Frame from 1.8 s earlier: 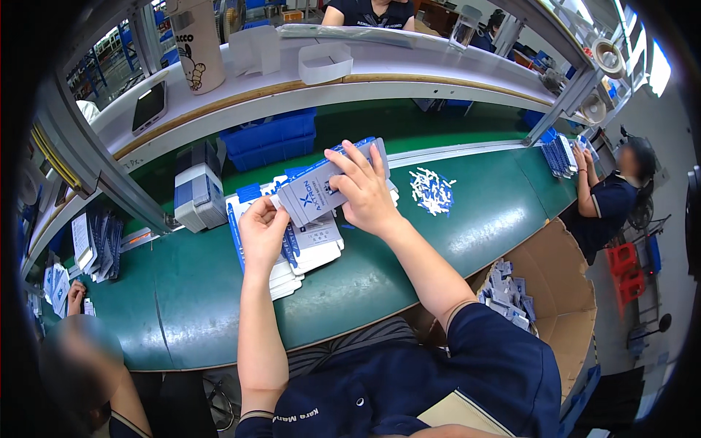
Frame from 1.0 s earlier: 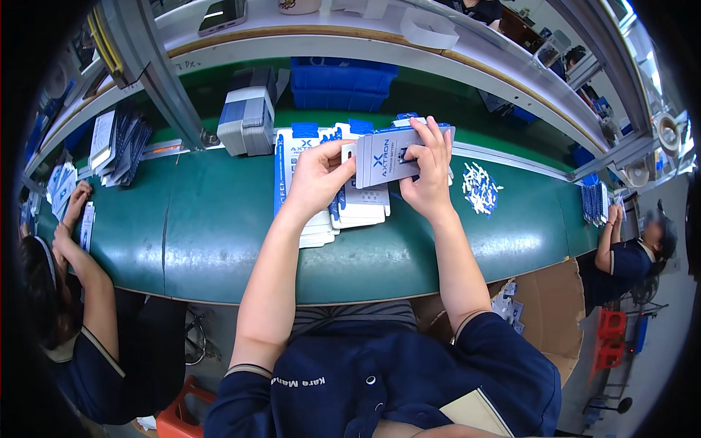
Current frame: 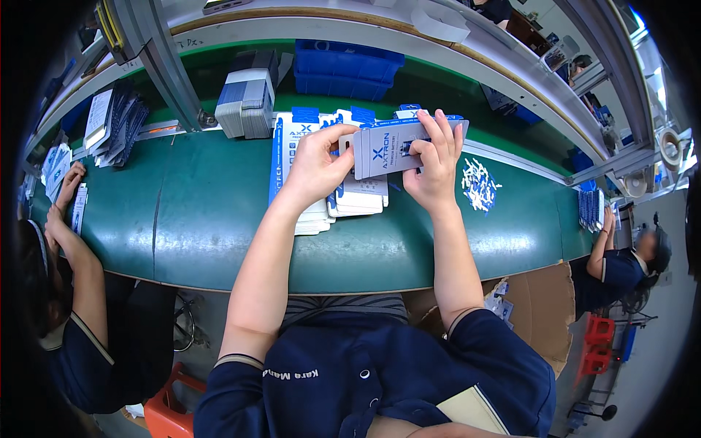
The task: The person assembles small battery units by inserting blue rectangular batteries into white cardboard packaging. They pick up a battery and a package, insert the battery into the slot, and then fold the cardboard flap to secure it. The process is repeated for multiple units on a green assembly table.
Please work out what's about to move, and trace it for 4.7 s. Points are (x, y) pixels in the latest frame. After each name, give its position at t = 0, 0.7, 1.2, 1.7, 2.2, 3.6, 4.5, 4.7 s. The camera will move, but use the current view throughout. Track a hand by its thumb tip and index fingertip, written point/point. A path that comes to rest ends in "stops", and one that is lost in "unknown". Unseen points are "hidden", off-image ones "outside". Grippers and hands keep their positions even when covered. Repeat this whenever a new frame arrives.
white and blue Axtron battery package: (403, 147) (405, 148) (403, 147) (420, 123) (406, 147) (391, 153) (395, 121) (397, 121)
left hand: (350, 150)/(358, 134) (359, 153)/(362, 138) (361, 147)/(359, 138) (351, 130)/(355, 133) (385, 158)/(376, 142) (372, 145)/(360, 162) (375, 146)/(371, 171) (381, 151)/(374, 178)
right hand: (418, 160)/(417, 153) (417, 161)/(416, 153) (414, 162)/(414, 152) (397, 157)/(431, 141) (421, 165)/(400, 131) (412, 147)/(384, 140) (409, 148)/(391, 140) (412, 144)/(398, 136)

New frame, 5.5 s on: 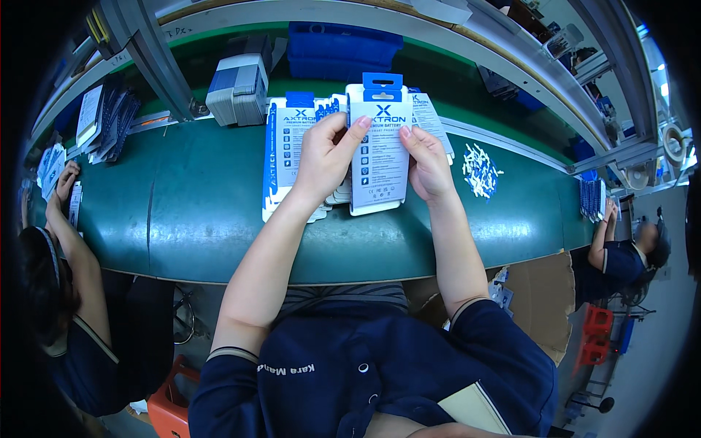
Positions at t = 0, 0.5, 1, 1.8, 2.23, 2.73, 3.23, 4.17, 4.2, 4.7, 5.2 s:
white and blue Axtron battery package: (379, 148) (377, 154) (369, 158) (370, 182) (372, 178) (371, 181) (374, 183) (374, 178) (374, 178) (375, 178) (380, 178)
left hand: (364, 124)/(360, 134) (370, 132)/(355, 103) (367, 130)/(349, 115) (373, 142)/(364, 135) (374, 140)/(364, 132) (372, 142)/(363, 136) (371, 144)/(365, 141) stops
right hand: (404, 129)/(384, 129) (382, 139)/(378, 136) (369, 148)/(380, 151) (386, 143)/(391, 118) (385, 142)/(391, 115) (383, 143)/(388, 123) (385, 146)/(387, 125) (391, 140)/(390, 125) stops

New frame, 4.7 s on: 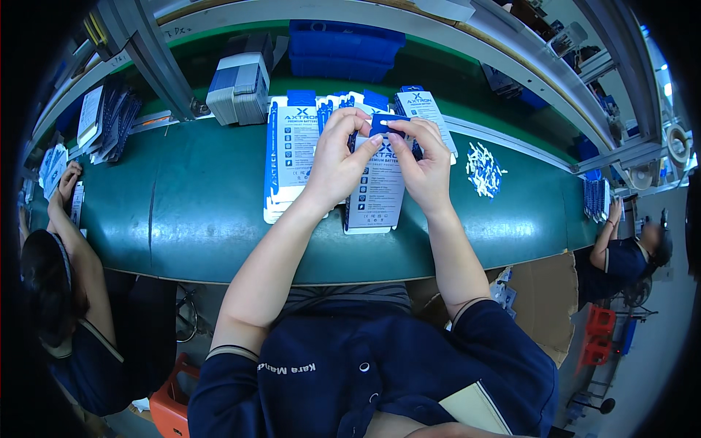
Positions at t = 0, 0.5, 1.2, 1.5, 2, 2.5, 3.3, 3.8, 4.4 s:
right hand: (393, 140)/(391, 129) (393, 141)/(392, 127) (391, 143)/(387, 120) (392, 139)/(387, 119) (407, 134)/(403, 124) (415, 123)/(405, 123) (397, 139)/(400, 114) (392, 141)/(392, 119) (395, 139)/(396, 131)

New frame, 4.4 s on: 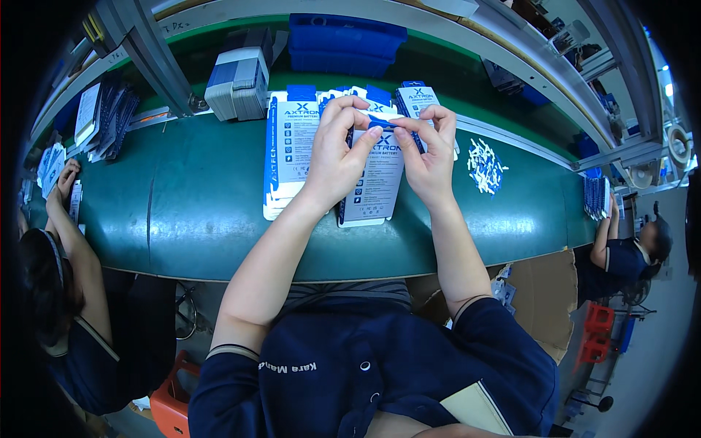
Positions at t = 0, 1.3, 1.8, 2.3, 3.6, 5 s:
white and blue Axtron battery package: (372, 174) (363, 190) (365, 193) (373, 206) (374, 217) (443, 214)
left hand: (378, 132)/(366, 132) (380, 138)/(368, 144) (388, 147)/(374, 150) (398, 157)/(384, 166) (406, 154)/(406, 165) (438, 170)/(432, 165)
right hand: (397, 134)/(397, 126) (387, 145)/(383, 153) (390, 169)/(382, 160) (408, 167)/(388, 162) (408, 174)/(405, 180) (470, 172)/(443, 149)

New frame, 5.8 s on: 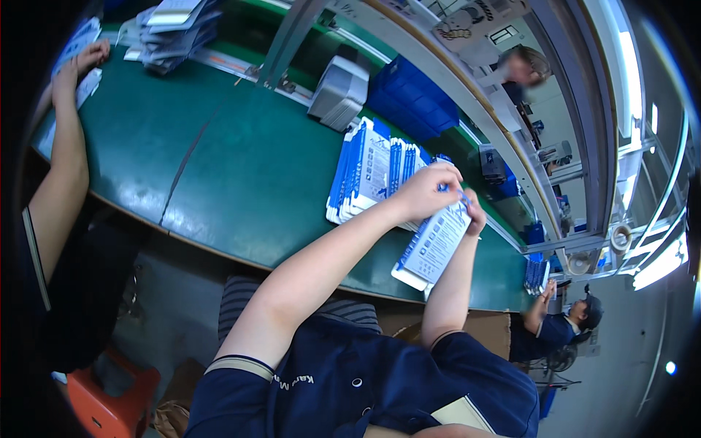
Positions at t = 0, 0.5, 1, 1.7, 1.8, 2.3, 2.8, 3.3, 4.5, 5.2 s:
white and blue Axtron battery package: (436, 241) (432, 198) (509, 178) (511, 164) (513, 167) (511, 176) (506, 186) (498, 200) (491, 195) (489, 201)
left hand: (458, 196)/(452, 195) (447, 143)/(443, 150) (520, 159)/(520, 141) (514, 142)/(518, 106) (515, 146)/(521, 108) (513, 150)/(517, 133) (516, 146)/(522, 126) (522, 164)/(521, 141) (524, 153)/(517, 146) (517, 187)/(527, 166)
right hand: (475, 210)/(461, 204) (460, 162)/(452, 165) (536, 178)/(526, 179) (525, 178)/(547, 147) (532, 179)/(551, 152) (537, 174)/(540, 171) (548, 172)/(545, 165) (544, 189)/(546, 179) (548, 172)/(525, 170) (558, 181)/(535, 184)

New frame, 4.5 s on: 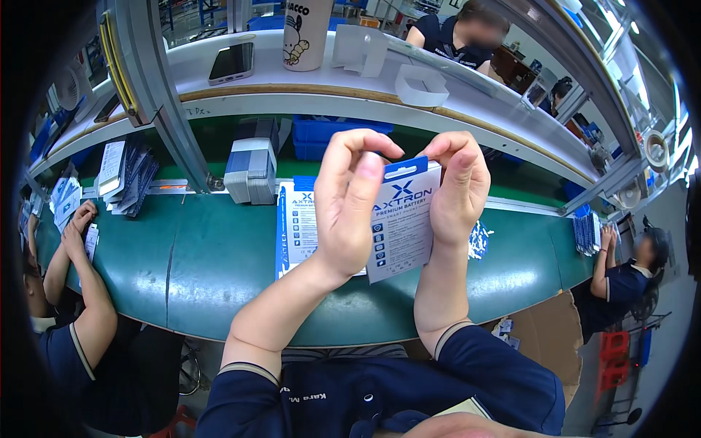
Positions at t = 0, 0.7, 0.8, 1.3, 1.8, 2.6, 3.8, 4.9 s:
white and blue Axtron battery package: (400, 220) (411, 227) (408, 233) (416, 236) (413, 238) (408, 236) (425, 212) (425, 212)
white and blue Axtron battery package: hidden hidden hidden hidden hidden hidden (358, 225) (357, 161)
left hand: (379, 158)/(385, 146) (418, 199)/(409, 165) (416, 205)/(407, 175) (421, 202)/(404, 170) (418, 202)/(406, 173) (415, 204)/(412, 173) (359, 258)/(356, 199) (350, 160)/(369, 101)
right hand: (463, 147)/(437, 160) (497, 147)/(465, 170) (505, 156)/(463, 174) (495, 158)/(463, 173) (454, 182)/(440, 168) (444, 190)/(434, 171) (407, 189)/(415, 150) (376, 189)/(370, 167)

